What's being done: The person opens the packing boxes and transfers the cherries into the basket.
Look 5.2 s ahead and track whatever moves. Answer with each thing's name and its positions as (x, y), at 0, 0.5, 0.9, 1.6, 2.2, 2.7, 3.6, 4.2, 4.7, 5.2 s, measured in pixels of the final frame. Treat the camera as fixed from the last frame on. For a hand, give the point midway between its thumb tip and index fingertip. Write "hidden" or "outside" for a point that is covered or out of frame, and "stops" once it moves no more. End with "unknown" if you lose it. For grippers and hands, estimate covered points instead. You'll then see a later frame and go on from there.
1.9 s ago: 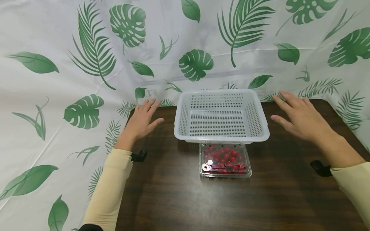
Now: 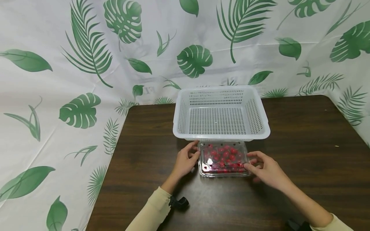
clear plastic clamshell cherry box: (224, 158) (225, 169) (225, 174) (226, 175) (225, 175) (225, 172) (221, 169) (221, 165) stops
left hand: (201, 146) (199, 162) (206, 172) (208, 159) (210, 159) (206, 170) (214, 181) (219, 182) (219, 180) (223, 180)
right hand: (247, 160) (247, 156) (244, 153) (254, 160) (246, 170) (240, 162) (228, 150) (222, 145) (218, 163) (220, 174)

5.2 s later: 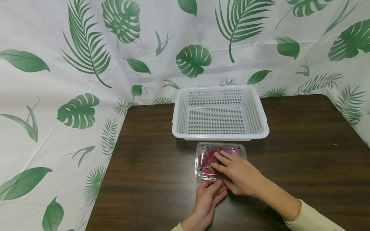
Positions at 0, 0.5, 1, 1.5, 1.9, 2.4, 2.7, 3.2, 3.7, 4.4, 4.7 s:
clear plastic clamshell cherry box: (220, 162) (220, 161) (220, 161) (221, 161) (221, 161) (221, 162) (220, 164) (220, 165) (220, 170) (220, 180) (219, 179)
left hand: (222, 179) (222, 178) (222, 176) (222, 176) (223, 178) (221, 181) (223, 179) (222, 180) (221, 186) (211, 192) (202, 187)
right hand: (220, 173) (221, 171) (219, 170) (218, 169) (218, 168) (218, 167) (220, 161) (220, 151) (222, 141) (236, 141) (250, 147)

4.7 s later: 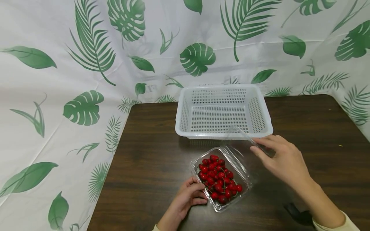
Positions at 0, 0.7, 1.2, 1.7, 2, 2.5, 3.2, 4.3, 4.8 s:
clear plastic clamshell cherry box: (221, 178) (218, 171) (219, 165) stops
left hand: (204, 186) (201, 167) (203, 159) (204, 156) (202, 156) (198, 151) (212, 165) (212, 166) (209, 166)
right hand: (254, 146) (279, 162) (278, 162) (276, 160) (276, 159) (268, 152) (220, 170) (225, 168) (231, 151)

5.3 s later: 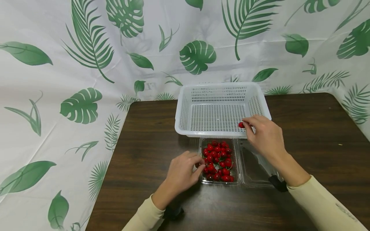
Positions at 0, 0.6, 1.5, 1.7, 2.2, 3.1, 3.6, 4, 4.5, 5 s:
red cherry: hidden (201, 147) (191, 122) hidden hidden hidden hidden hidden hidden hidden
red cherry: hidden hidden hidden hidden hidden hidden hidden (226, 165) (236, 135) (241, 125)
left hand: (205, 166) (196, 147) (188, 121) (188, 123) (218, 160) (220, 161) (214, 160) (216, 158) (211, 158) (205, 161)
right hand: (245, 123) (243, 128) (232, 167) (233, 166) (226, 169) (230, 170) (227, 168) (230, 163) (244, 138) (247, 127)

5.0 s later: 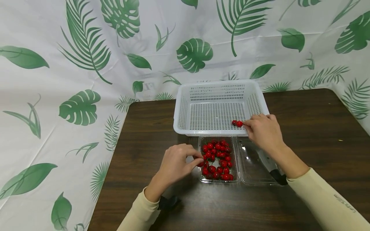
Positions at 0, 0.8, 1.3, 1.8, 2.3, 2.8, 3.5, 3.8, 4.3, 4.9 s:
red cherry: (239, 124) (243, 113) stops
red cherry: (200, 164) (194, 136) (189, 116) stops
left hand: (204, 160) (195, 130) (190, 111) (210, 158) (209, 165) (214, 167) (216, 167) (216, 166) (212, 161) (204, 154)
right hand: (246, 125) (237, 141) (225, 167) (227, 169) (228, 167) (229, 167) (230, 164) (231, 165) (231, 163) (243, 128)

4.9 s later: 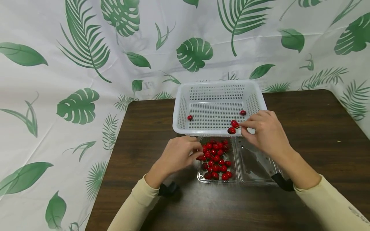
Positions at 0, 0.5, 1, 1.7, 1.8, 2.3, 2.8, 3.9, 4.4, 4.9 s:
red cherry: (231, 130) (238, 123) (238, 123) (238, 127) stops
red cherry: (236, 125) (242, 124) hidden hidden hidden (248, 129) stops
red cherry: (200, 157) (196, 151) (195, 143) (190, 119) (189, 119) (195, 127) stops
left hand: (204, 154) (199, 148) (197, 140) (187, 114) (187, 113) (202, 129) (213, 157) stops
right hand: (242, 128) (247, 120) (249, 122) (247, 124) (244, 126) (226, 158) (225, 177) (225, 173) (225, 169) (226, 165)

